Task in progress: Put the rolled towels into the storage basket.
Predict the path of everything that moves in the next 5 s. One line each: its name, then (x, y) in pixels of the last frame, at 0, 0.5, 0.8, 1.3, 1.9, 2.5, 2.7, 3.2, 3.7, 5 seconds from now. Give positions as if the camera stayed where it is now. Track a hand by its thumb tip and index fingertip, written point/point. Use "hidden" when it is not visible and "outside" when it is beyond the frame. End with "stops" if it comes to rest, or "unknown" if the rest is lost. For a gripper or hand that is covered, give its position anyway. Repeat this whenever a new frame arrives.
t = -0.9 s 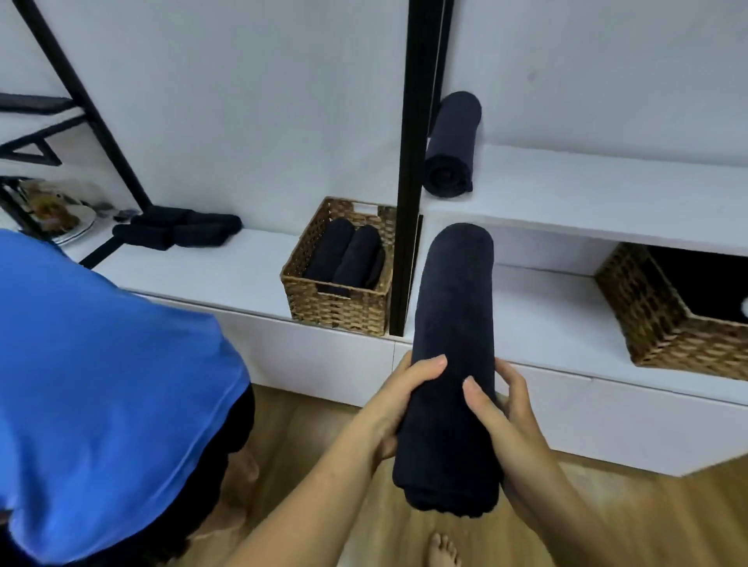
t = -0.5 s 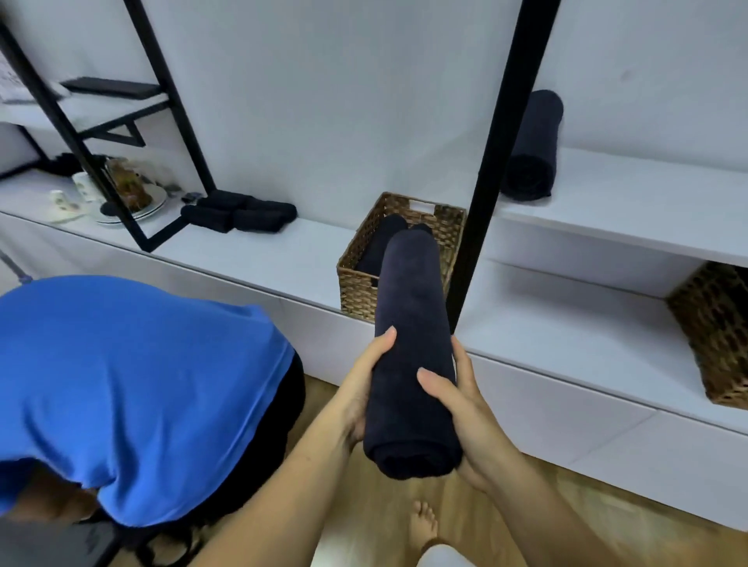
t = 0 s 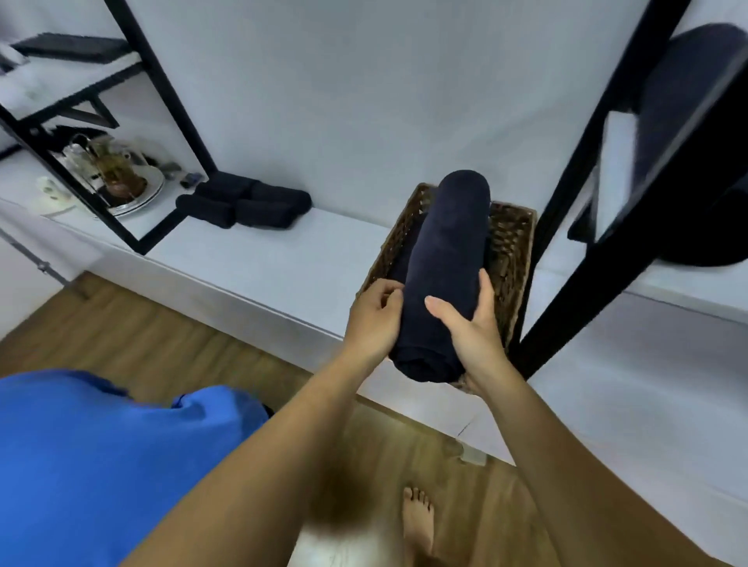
rolled dark navy towel: (444, 275) (416, 238) (416, 239) (412, 245) stops
rolled dark navy towel: (690, 134) (690, 134) (690, 134) (690, 134) (717, 178) outside outside outside (474, 263) (457, 261)
left hand: (398, 286)/(411, 289) (392, 277)/(382, 262) (391, 281)/(380, 262) (420, 290)/(417, 272) (562, 451)/(572, 426) outside outside outside (418, 280)/(403, 266) (419, 308)/(406, 271)
right hand: (425, 294)/(473, 263) (378, 289)/(419, 256) (377, 293)/(420, 258) (436, 300)/(444, 284) (691, 162)/(738, 160) outside outside outside (457, 293)/(503, 262) (420, 289)/(445, 270)

